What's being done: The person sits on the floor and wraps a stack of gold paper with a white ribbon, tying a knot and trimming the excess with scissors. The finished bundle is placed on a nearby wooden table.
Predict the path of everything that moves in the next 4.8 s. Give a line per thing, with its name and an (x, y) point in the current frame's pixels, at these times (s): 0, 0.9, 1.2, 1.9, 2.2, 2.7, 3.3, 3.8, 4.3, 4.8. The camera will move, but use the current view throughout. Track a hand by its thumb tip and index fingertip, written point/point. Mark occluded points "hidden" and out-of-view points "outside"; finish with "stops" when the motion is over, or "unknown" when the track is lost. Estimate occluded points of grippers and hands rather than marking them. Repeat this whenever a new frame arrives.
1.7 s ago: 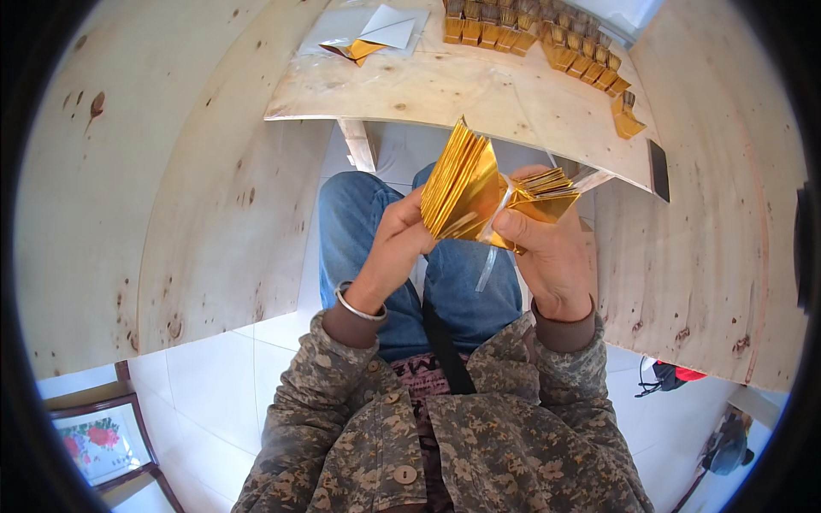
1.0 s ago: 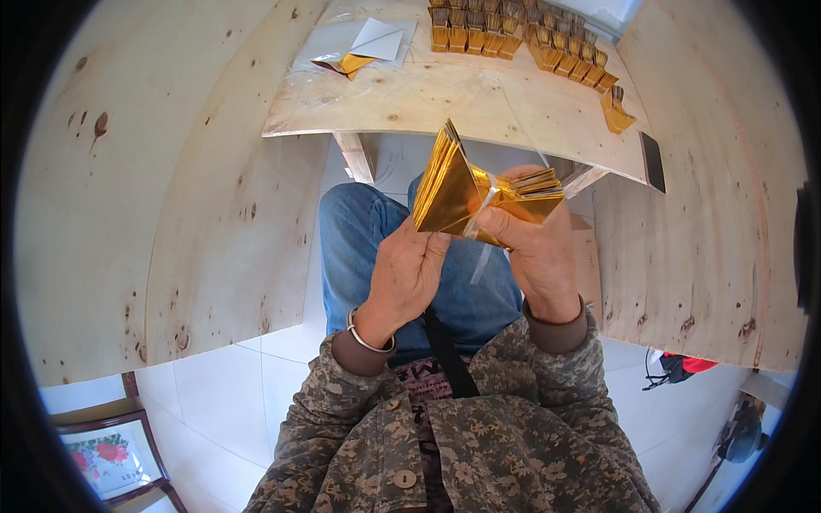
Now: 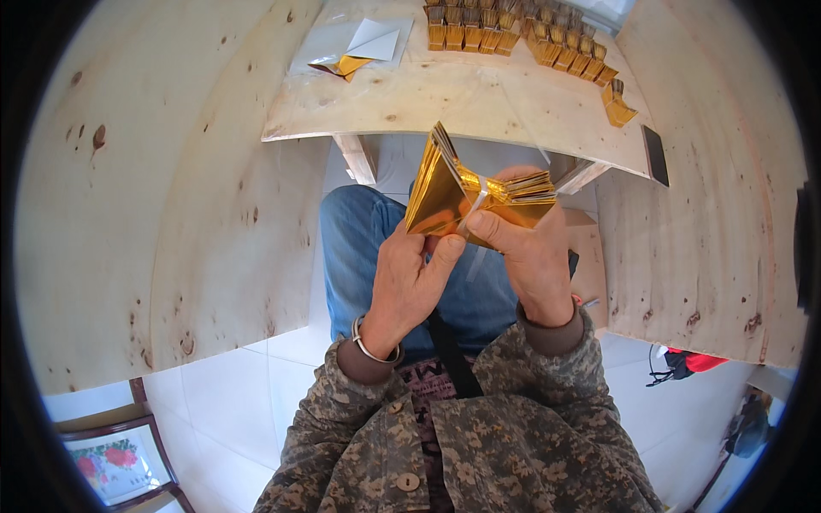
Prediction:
stack of folded gold paper: (472, 196) (471, 210) (469, 207) (471, 202) (469, 205) (471, 213) (487, 239) (482, 233) (471, 227) (466, 220)
white ribbon: (476, 201) (474, 210) (472, 210) (470, 205) (469, 210) (470, 218) (491, 246) (485, 239) (474, 230) (467, 224)
left hand: (463, 239)/(445, 232) (461, 248)/(461, 243) (457, 247)/(456, 242) (457, 236)/(442, 265) (455, 238)/(439, 267) (455, 247)/(460, 248) (479, 264)/(471, 295) (473, 257)/(472, 290) (468, 248)/(474, 281) (466, 239)/(471, 270)
right hand: (469, 212)/(493, 178) (465, 227)/(488, 187) (464, 229)/(486, 189) (461, 223)/(488, 188) (457, 233)/(487, 190) (460, 238)/(490, 198) (486, 256)/(508, 233) (478, 250)/(498, 223) (471, 238)/(485, 216) (468, 226)/(479, 212)

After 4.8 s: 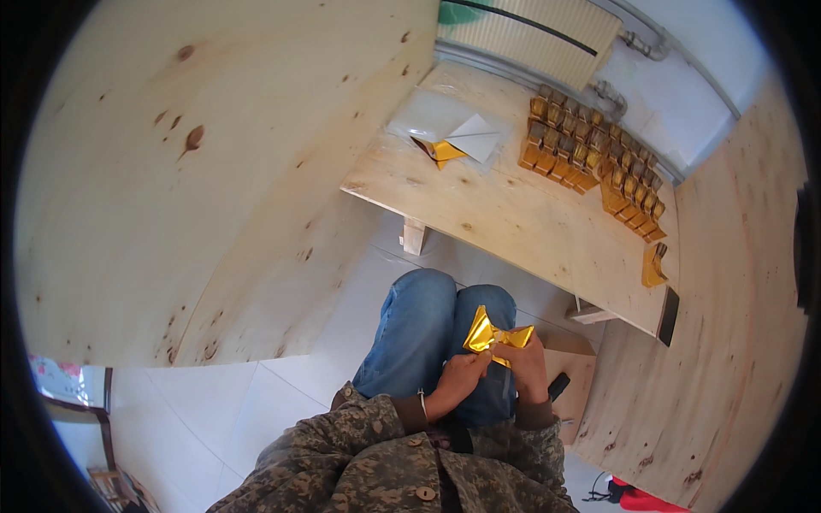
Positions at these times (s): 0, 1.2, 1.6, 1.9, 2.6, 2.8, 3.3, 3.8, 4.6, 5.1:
left hand: (488, 352)/(481, 376) (484, 348)/(476, 371) (487, 346)/(482, 365) (483, 350)/(478, 363) (469, 392)/(465, 394) (468, 393)/(465, 394) (463, 355)/(460, 330) (476, 352)/(479, 329) (396, 239)/(396, 229) (414, 172)/(407, 159)
right hand: (494, 344)/(507, 334) (498, 344)/(518, 332) (496, 353)/(497, 339) (487, 358)/(486, 337) (482, 359)/(488, 336) (478, 364)/(487, 339) (486, 362)/(489, 342) stops

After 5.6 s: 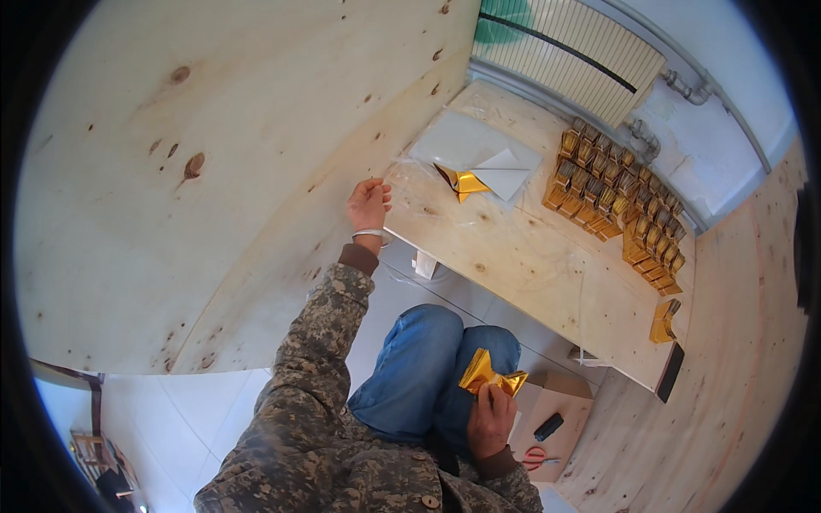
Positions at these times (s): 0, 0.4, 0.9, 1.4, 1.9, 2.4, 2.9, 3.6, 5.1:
left hand: (379, 185)/(380, 179) (380, 274)/(381, 265) (392, 256)/(381, 246) (410, 231)/(400, 231) (367, 257)/(376, 260) (374, 229)/(385, 229) (478, 136)/(477, 124) (467, 207)/(471, 212) outside

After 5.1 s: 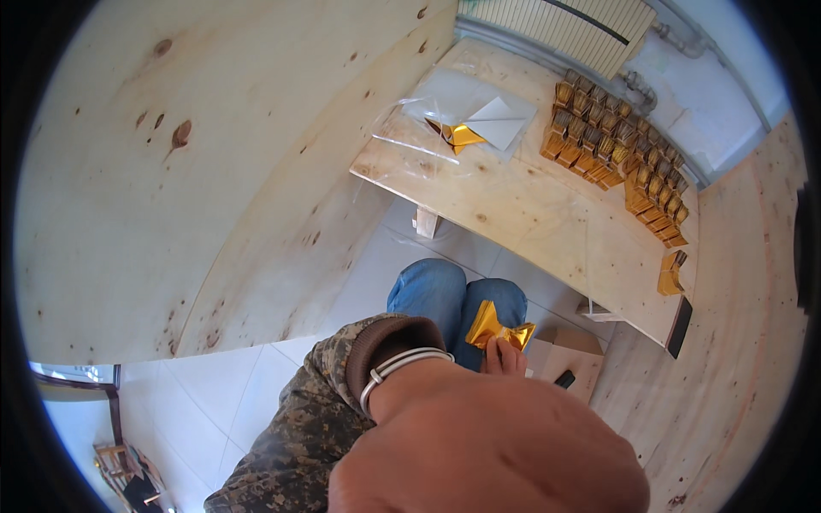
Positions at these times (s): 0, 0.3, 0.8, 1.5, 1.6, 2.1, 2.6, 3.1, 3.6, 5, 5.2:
stack of folded gold paper: (496, 331) (498, 332) (493, 337) (481, 358) (481, 360) (484, 350) (481, 355) (491, 334) (493, 332) (497, 329) (499, 329)
white ribbon: hidden hidden (494, 339) (489, 346) (489, 346) (486, 350) (482, 356) (492, 335) (495, 332) hidden hidden
white ribbon: hidden hidden hidden hidden hidden hidden (447, 50) (420, 44) (521, 138) (494, 334) (505, 333)
left hand: outside outside (460, 73)/(458, 75) (451, 73)/(452, 70) (451, 77)/(452, 75) (432, 60)/(434, 58) (446, 68)/(444, 66) outside (462, 94)/(476, 82) (468, 341)/(475, 333) (487, 339)/(493, 329)
right hand: (490, 356)/(492, 339) (489, 357)/(492, 340) (483, 364)/(485, 346) (475, 391)/(474, 364) (472, 393)/(471, 363) (477, 384)/(478, 353) (473, 390)/(471, 362) (481, 366)/(482, 345) (477, 365)/(486, 342) stops

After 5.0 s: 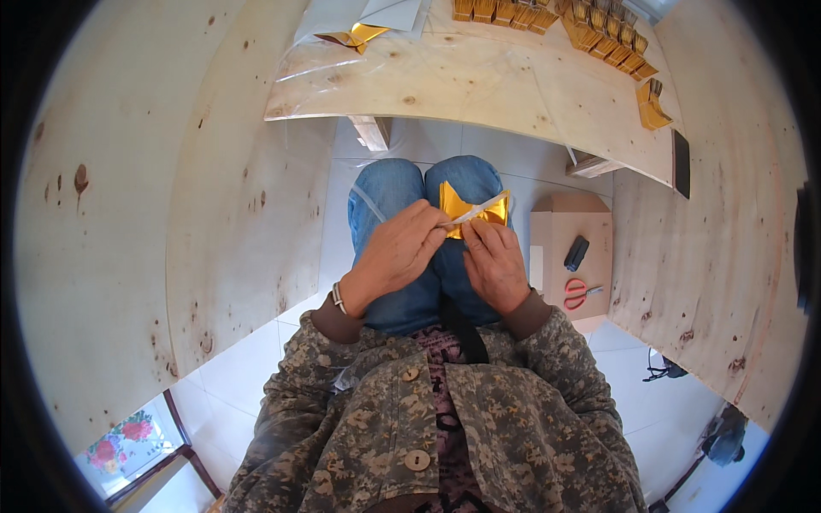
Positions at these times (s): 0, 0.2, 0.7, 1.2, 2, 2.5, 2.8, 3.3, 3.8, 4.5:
white ribbon: (467, 215) (481, 210) (480, 221) (483, 206) (493, 209) (495, 211) (492, 213) (468, 220) (468, 221) (475, 223)
left hand: (442, 233)/(446, 222) (461, 223)/(466, 211) (458, 226)/(464, 218) (462, 225)/(467, 218) (461, 225)/(465, 217) (463, 228)/(465, 219) (454, 223)/(453, 214) (451, 220)/(447, 216) stops
right hand: (469, 252)/(465, 224) (470, 252)/(465, 223) (467, 257)/(467, 224) (474, 249)/(479, 216) (485, 230)/(489, 215) (483, 228)/(486, 221) (482, 229)/(485, 222) (480, 228)/(485, 221) (494, 226)/(500, 224) (503, 224)/(507, 227)

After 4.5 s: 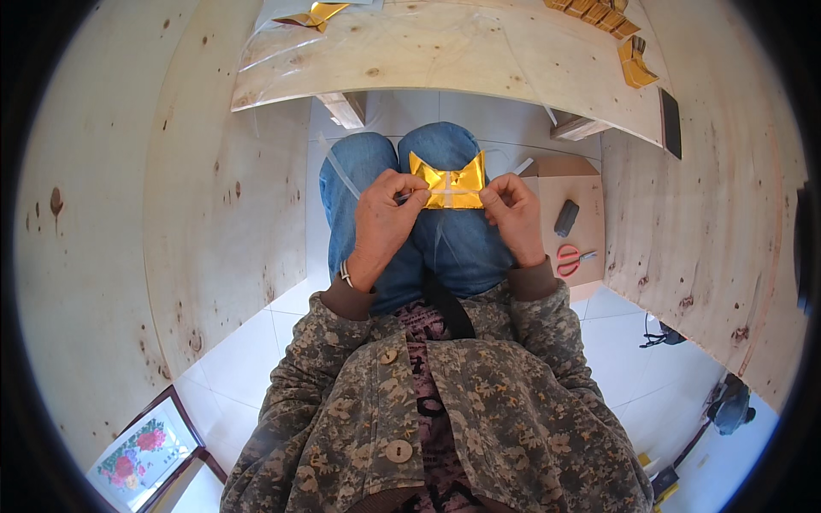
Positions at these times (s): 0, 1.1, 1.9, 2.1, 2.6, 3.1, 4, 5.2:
left hand: (424, 193)/(420, 187) (417, 190)/(414, 184) (412, 188)/(413, 186) (411, 190)/(414, 187) (411, 190)/(414, 191) (412, 190)/(417, 185) (413, 189)/(418, 187) (422, 172)/(433, 165)
right hand: (481, 191)/(486, 195) (492, 186)/(491, 191) (494, 183)/(490, 189) (495, 184)/(490, 190) (492, 188)/(491, 194) (491, 189)/(492, 195) (490, 187)/(490, 193) (485, 243)/(484, 235)

